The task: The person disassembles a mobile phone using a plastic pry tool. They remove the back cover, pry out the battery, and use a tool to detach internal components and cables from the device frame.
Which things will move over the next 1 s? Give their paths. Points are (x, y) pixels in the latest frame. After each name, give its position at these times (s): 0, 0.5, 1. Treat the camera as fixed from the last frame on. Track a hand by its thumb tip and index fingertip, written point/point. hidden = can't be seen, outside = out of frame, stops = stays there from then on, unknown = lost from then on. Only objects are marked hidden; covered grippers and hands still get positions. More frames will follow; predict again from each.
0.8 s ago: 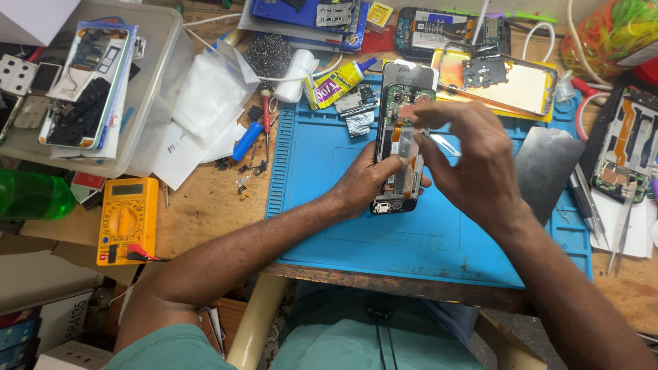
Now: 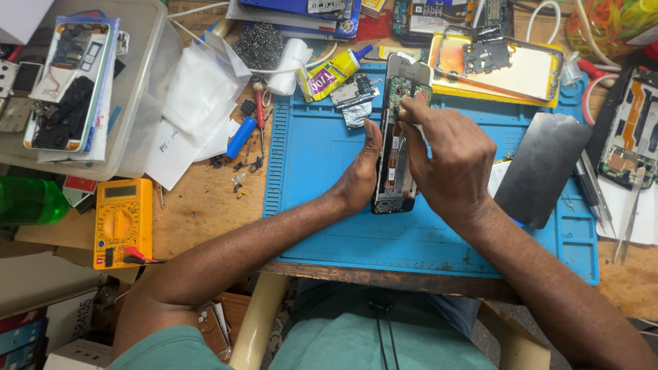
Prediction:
right hand: (403, 122)/(407, 100) (403, 123)/(399, 88) (406, 132)/(393, 90)

